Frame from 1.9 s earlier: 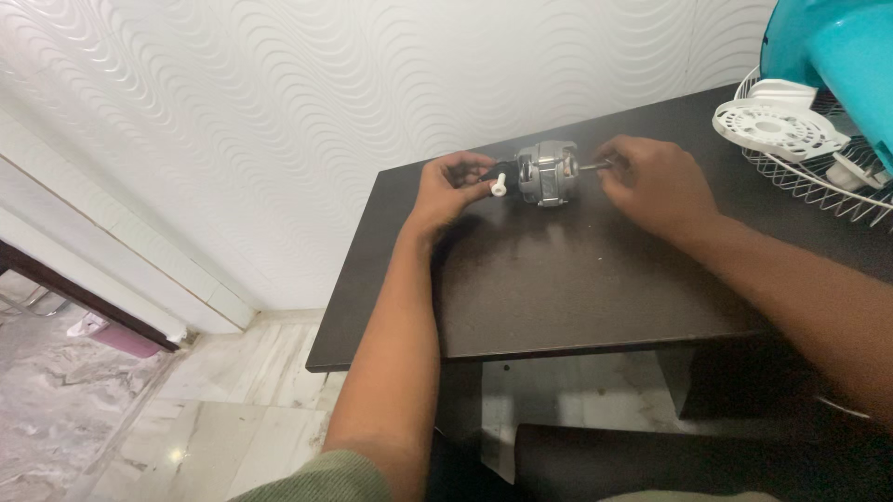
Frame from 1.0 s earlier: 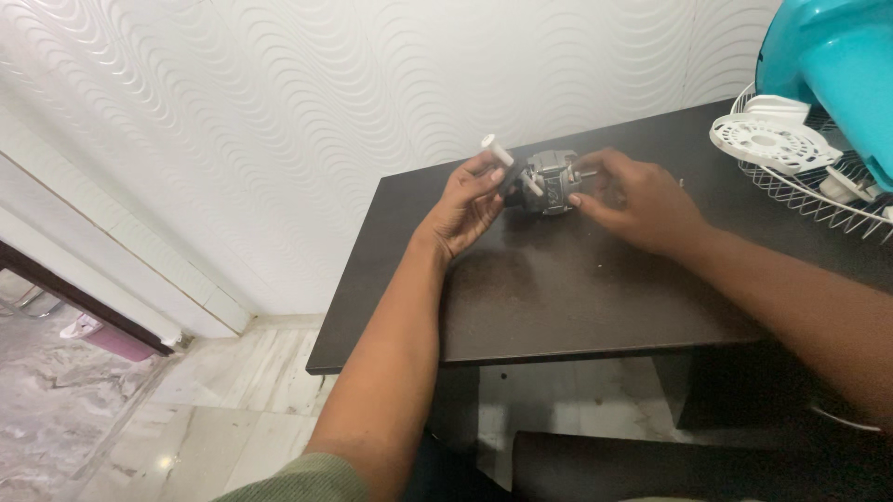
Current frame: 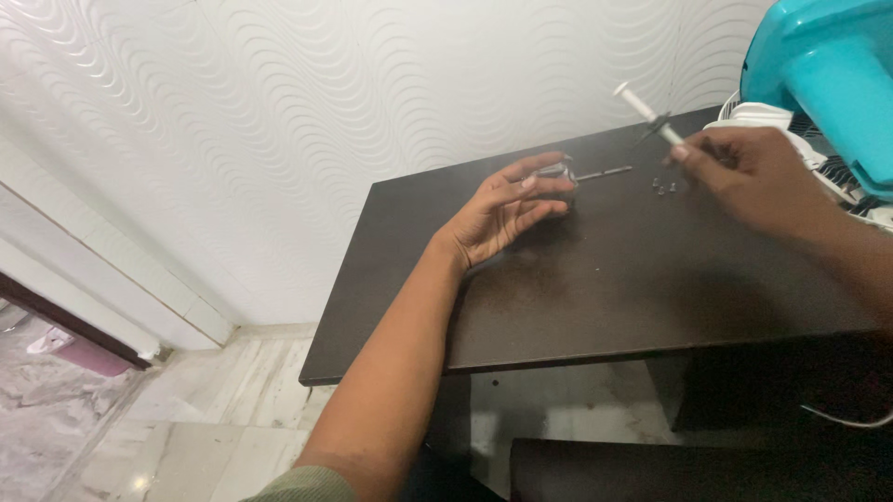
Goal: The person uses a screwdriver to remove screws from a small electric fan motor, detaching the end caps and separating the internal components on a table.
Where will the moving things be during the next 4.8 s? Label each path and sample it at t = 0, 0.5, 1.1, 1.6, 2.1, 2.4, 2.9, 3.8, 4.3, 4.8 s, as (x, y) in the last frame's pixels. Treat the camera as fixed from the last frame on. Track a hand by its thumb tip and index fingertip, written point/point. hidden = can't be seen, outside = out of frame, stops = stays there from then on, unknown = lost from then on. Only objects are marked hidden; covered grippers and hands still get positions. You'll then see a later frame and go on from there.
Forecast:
silver electric fan motor: (554, 184) (554, 184) (554, 184) (541, 184) (535, 180) (537, 180) (538, 176) (531, 171) stops
white oscillation knob with black cover: (656, 123) (809, 126) (773, 135) stops
yellow-handled screwdriver: hidden (878, 89) hidden hidden hidden hidden hidden (603, 174) (604, 171) (607, 188)
small white plastic wheel: hidden hidden hidden hidden (505, 208) (508, 210) (549, 210) (578, 174) (575, 182) (570, 172)
left hand: (535, 180)/(560, 157) (531, 169)/(554, 153) (489, 152)/(501, 132) (481, 167)/(487, 170) (487, 160)/(488, 163) (502, 170)/(495, 177) (518, 170)/(509, 179) (550, 193)/(515, 158) (530, 188)/(511, 162) (541, 185)/(508, 162)
right hand: (683, 160)/(680, 170) (844, 110)/(836, 116) (831, 131)/(794, 92) (586, 208)/(584, 171) (574, 196)/(583, 176) (574, 196)/(577, 175) (570, 206)/(594, 168) (607, 206)/(601, 165) (596, 182)/(595, 148) (600, 192)/(598, 174)

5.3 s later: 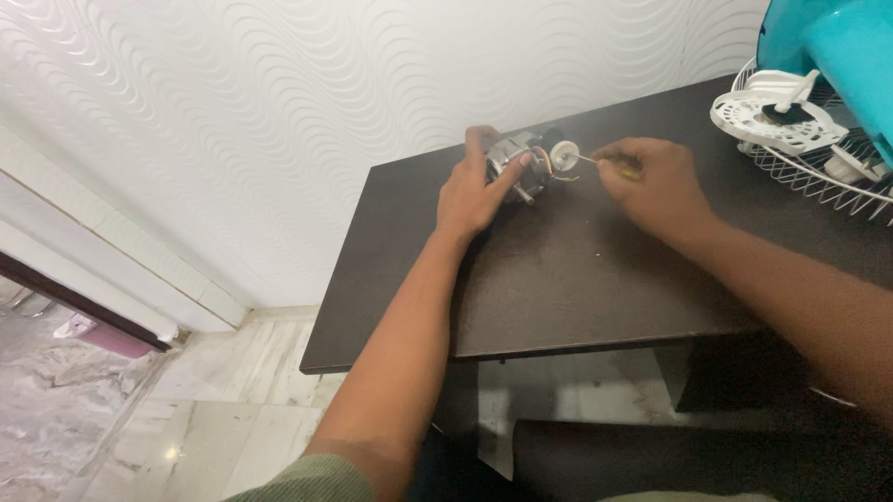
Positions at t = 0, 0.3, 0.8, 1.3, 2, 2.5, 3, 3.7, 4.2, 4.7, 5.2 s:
yellow-handled screwdriver: (617, 167) (616, 170) (615, 170) (609, 175) (595, 169) (593, 173) (593, 166) (605, 170) stops
right hand: (608, 165)/(600, 155) (602, 170)/(598, 160) (599, 175)/(596, 160) (593, 173)/(605, 172) (595, 182)/(600, 172) (598, 184)/(601, 172) (593, 182)/(590, 162) (596, 177)/(597, 164) (597, 170)/(600, 164) (594, 178)/(592, 164) (594, 178)/(595, 167)

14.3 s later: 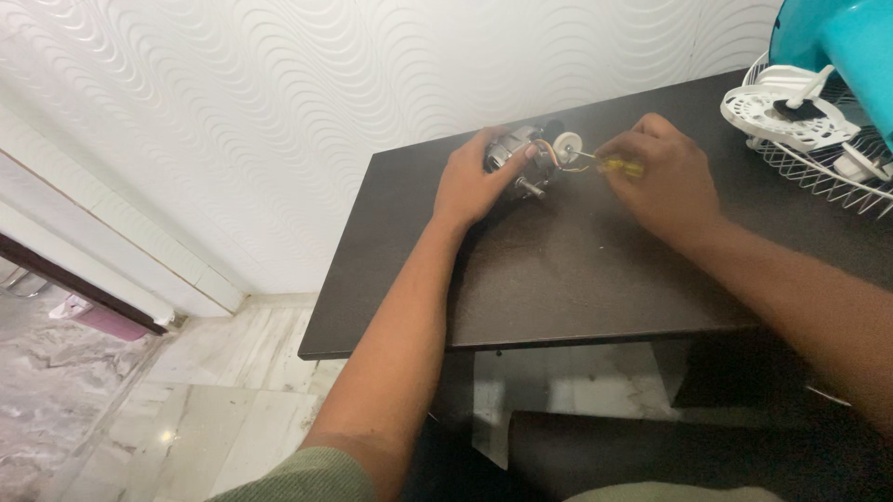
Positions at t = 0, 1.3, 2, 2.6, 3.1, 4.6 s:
yellow-handled screwdriver: (613, 163) (615, 166) (617, 170) (620, 142) (607, 154) (612, 148)
small white plastic wheel: (567, 146) (570, 149) (573, 151) (579, 157) (586, 165) (589, 162)
left hand: (534, 152)/(506, 134) (536, 153)/(510, 132) (539, 155)/(510, 135) (545, 163)/(515, 132) (547, 166)/(530, 135) (549, 158)/(528, 137)

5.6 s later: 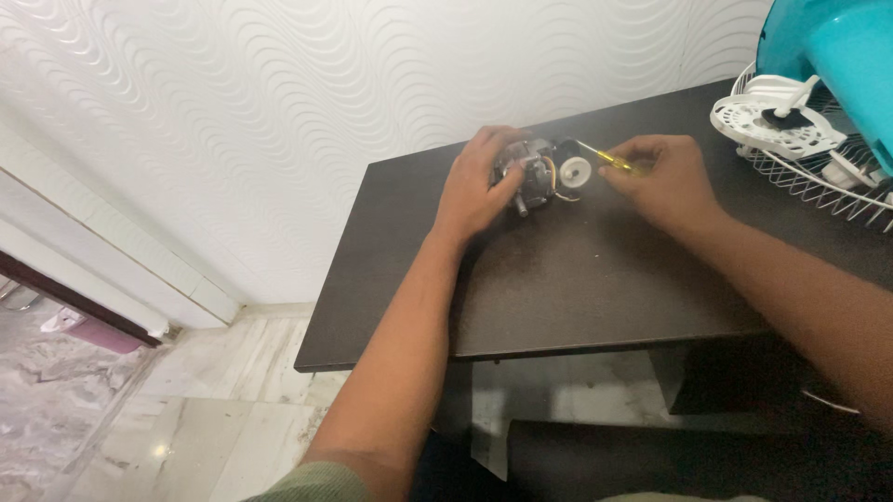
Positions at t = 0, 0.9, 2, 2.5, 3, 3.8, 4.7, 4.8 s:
silver electric fan motor: (527, 169) (534, 168) (528, 176) (526, 174) (501, 162) stops
yellow-handled screwdriver: (613, 160) (631, 140) (614, 149) (621, 144) (652, 131) (656, 136) (645, 134) (646, 136)
small white plastic wheel: (575, 172) (572, 177) (578, 176) (580, 167) (574, 169) (590, 204) stops
left hand: (522, 166)/(524, 135) (552, 178)/(552, 174) (542, 181)/(540, 166) (565, 184)/(554, 140) (588, 181)/(570, 147) (606, 206)/(595, 175) (597, 180)/(594, 176) (586, 174)/(585, 157)
right hand: (606, 172)/(608, 161) (623, 158)/(610, 164) (583, 181)/(592, 172) (591, 165)/(593, 168) (630, 144)/(613, 156) (632, 167)/(618, 129) (637, 140)/(584, 124) (630, 131)/(592, 124)

